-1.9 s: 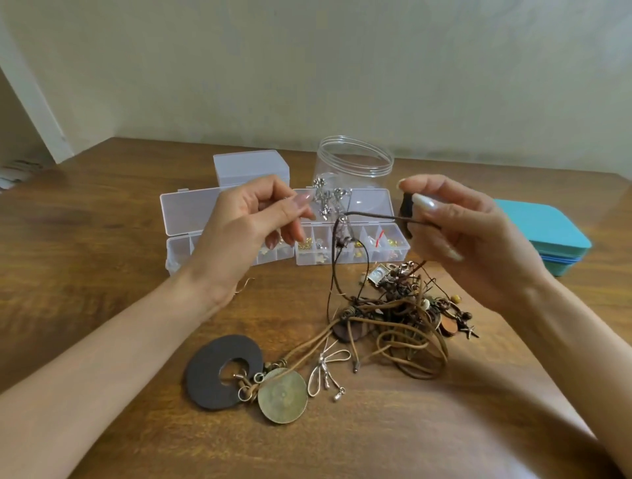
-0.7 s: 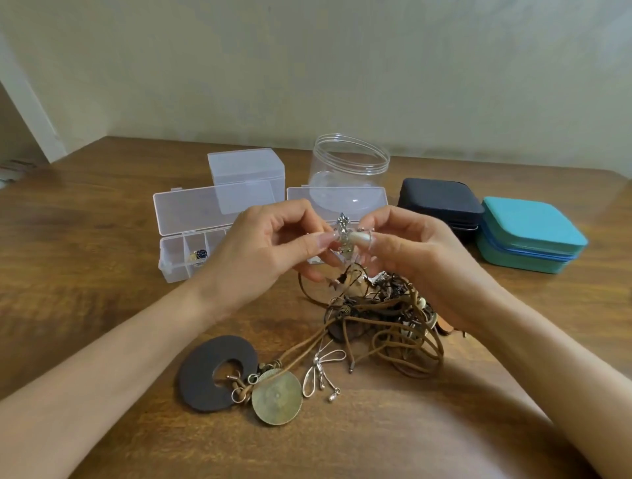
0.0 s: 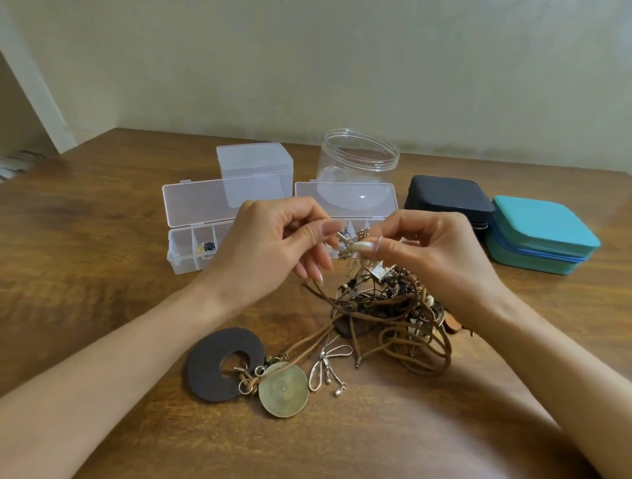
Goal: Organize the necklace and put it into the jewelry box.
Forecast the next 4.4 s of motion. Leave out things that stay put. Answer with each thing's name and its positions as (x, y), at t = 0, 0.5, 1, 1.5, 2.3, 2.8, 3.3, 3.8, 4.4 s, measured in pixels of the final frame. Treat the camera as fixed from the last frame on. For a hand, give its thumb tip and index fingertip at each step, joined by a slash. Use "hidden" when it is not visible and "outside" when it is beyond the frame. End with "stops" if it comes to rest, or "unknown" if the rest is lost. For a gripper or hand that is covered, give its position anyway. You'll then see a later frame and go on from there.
silver cross pendant necklace: (353, 242) (346, 234) (343, 226) (343, 228) (352, 250) (357, 269) (348, 240) (352, 268) (335, 210)
left hand: (342, 224)/(339, 241) (345, 209)/(331, 230) (333, 200)/(320, 219) (334, 203)/(322, 227) (340, 217)/(330, 249) (354, 238)/(342, 262) (335, 203)/(329, 237) (348, 228)/(330, 259) (313, 177)/(320, 213)
right hand: (356, 246)/(362, 248) (338, 262)/(342, 242) (357, 240)/(368, 200) (350, 233)/(360, 236) (363, 230)/(375, 238) (370, 217)/(371, 232) (358, 271)/(337, 241) (373, 236)/(367, 247) (365, 226)/(369, 236)

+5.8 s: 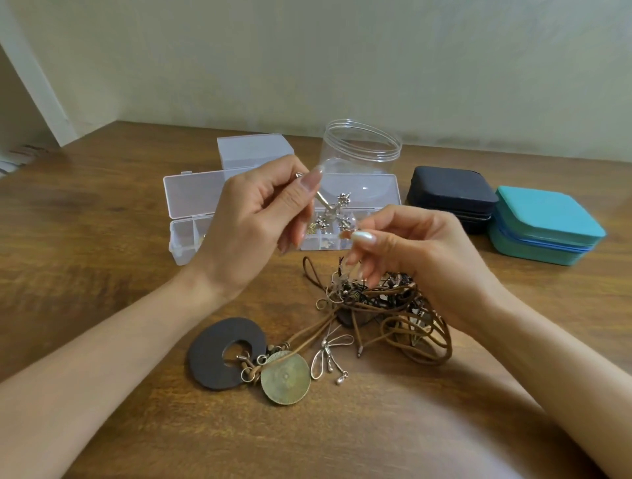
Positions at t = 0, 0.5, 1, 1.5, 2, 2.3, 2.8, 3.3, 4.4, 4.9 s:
silver cross pendant necklace: (334, 212) (338, 219) (342, 216) (338, 209) (341, 211) (344, 215) (344, 227) (348, 235) (342, 250) (341, 209)
left hand: (320, 171)/(309, 215) (320, 176)/(314, 220) (330, 181)/(327, 214) (321, 172)/(325, 209) (324, 177)/(329, 212) (326, 184)/(335, 224) (339, 203)/(335, 248) (347, 206)/(324, 238) (334, 232)/(288, 268) (327, 187)/(306, 240)
right hand: (360, 240)/(352, 242) (378, 211)/(378, 224) (379, 208)/(382, 225) (345, 242)/(361, 219) (357, 220)/(368, 210) (355, 220)/(364, 219) (359, 232)/(360, 239) (351, 249)/(359, 244) (367, 255)/(376, 252) (368, 241)/(371, 217)

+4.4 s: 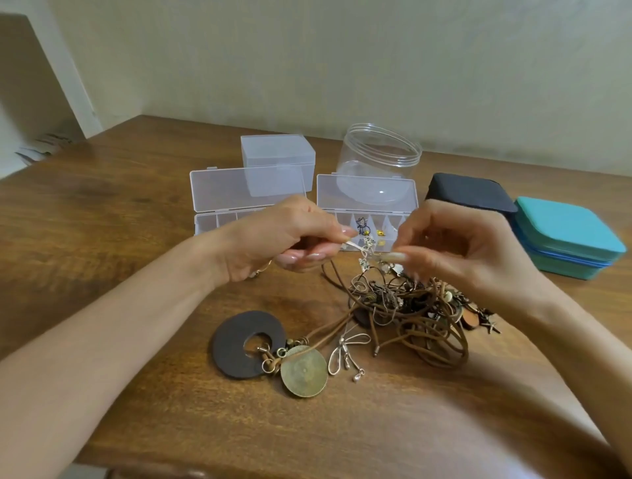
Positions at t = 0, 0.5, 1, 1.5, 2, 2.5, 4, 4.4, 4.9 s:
silver cross pendant necklace: (365, 251) (367, 210) (376, 215) (371, 202) (378, 200) (372, 194) (400, 210) stops
left hand: (357, 233)/(312, 265) (354, 188)/(330, 239) (367, 205)/(346, 258) (349, 186)/(341, 244) (351, 187)/(340, 244) (346, 184)/(339, 240) (368, 197)/(356, 260) (381, 208)/(378, 253) (352, 185)/(376, 218)
right hand: (390, 256)/(398, 255) (391, 243)/(395, 220) (369, 237)/(372, 236) (409, 219)/(402, 212) (393, 228)/(389, 223) (393, 217)/(388, 230) (367, 253)/(362, 243) (401, 207)/(406, 212) (424, 202)/(417, 216)

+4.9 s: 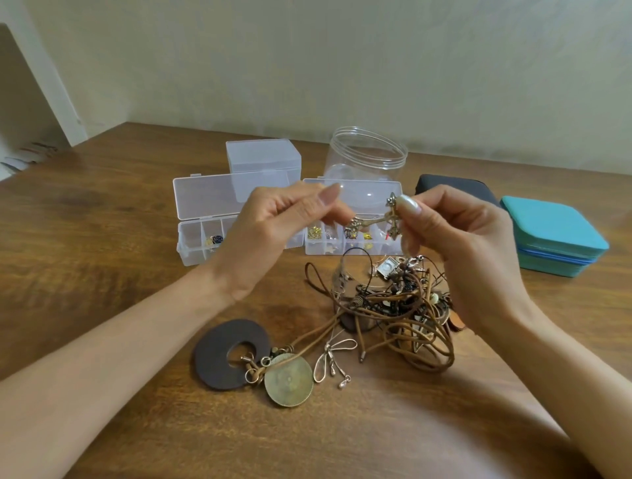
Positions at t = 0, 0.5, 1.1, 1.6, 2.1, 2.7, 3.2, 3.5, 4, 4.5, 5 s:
silver cross pendant necklace: (380, 219) (373, 230) (361, 221) (297, 140) (277, 235) (274, 290) (271, 280) (290, 282) stops
dark knotted cord necklace: (373, 278) (373, 278) (373, 278) (359, 293) (392, 265) (371, 289) (398, 235) (382, 217) (380, 235) (366, 246) (391, 221)
left hand: (333, 191)/(357, 223) (318, 179)/(336, 222) (371, 237)/(370, 233) (308, 145)/(323, 166) (325, 206)/(305, 230) (298, 293)/(289, 289) (290, 290)/(281, 278) (342, 256)/(351, 226) (357, 237)/(359, 244) (341, 204)/(338, 221) (366, 233)/(348, 240)
right hand: (404, 206)/(398, 220) (385, 215)/(388, 223) (361, 233)/(364, 212) (335, 273)/(333, 268) (373, 250)/(371, 248) (368, 303)/(354, 272) (419, 226)/(407, 214) (407, 234)/(391, 214) (407, 235)/(384, 210) (380, 249)/(373, 253) (406, 213)/(393, 228)

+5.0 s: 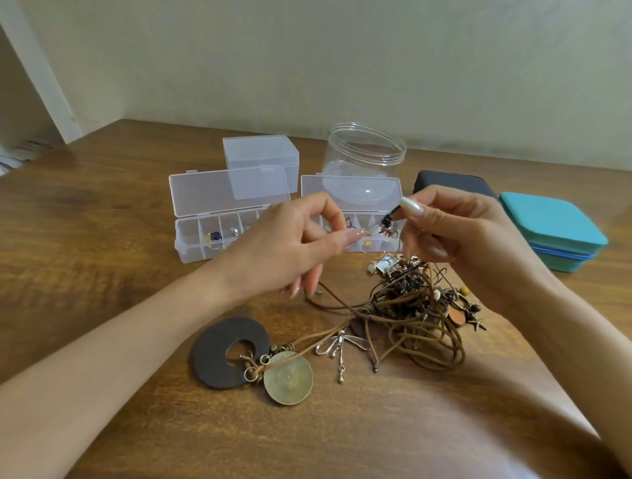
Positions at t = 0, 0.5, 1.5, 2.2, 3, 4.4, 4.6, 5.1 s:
dark knotted cord necklace: (391, 217) (389, 221) (377, 234) (385, 222) (370, 242) (369, 239) (368, 242) (365, 236)
left hand: (365, 229)/(347, 236) (360, 237)/(354, 246) (367, 261)/(364, 251) (355, 237)/(352, 233) (350, 254)/(359, 248) (346, 240)/(351, 240) (352, 252)/(359, 244) (350, 240)/(355, 236)
right hand: (406, 209)/(393, 224) (408, 207)/(407, 225) (397, 218)/(386, 241) (403, 211)/(407, 230) (387, 227)/(384, 243) (383, 235)/(377, 241) (378, 237)/(376, 243) (356, 260)/(362, 252)

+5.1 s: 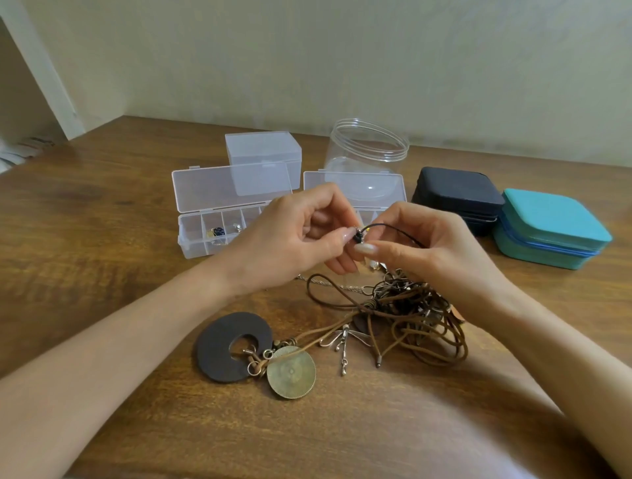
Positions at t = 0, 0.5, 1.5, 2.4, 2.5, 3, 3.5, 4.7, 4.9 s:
dark knotted cord necklace: (367, 231) (370, 225) (381, 245) (365, 234) (364, 235) (360, 242) (362, 257) (370, 232) (363, 239)
left hand: (352, 235)/(358, 231) (360, 233)/(360, 226) (362, 248)/(367, 242) (357, 240)/(348, 237) (357, 243)/(351, 241) (356, 235)/(353, 238) (369, 249)/(356, 249) (362, 243)/(356, 219) (372, 263)/(364, 232)
right hand: (359, 255)/(364, 247) (366, 242)/(374, 236) (378, 250)/(387, 240) (391, 229)/(384, 240) (392, 225)/(386, 234) (383, 217)/(370, 243) (344, 267)/(353, 251) (361, 243)/(369, 227) (360, 249)/(368, 238)

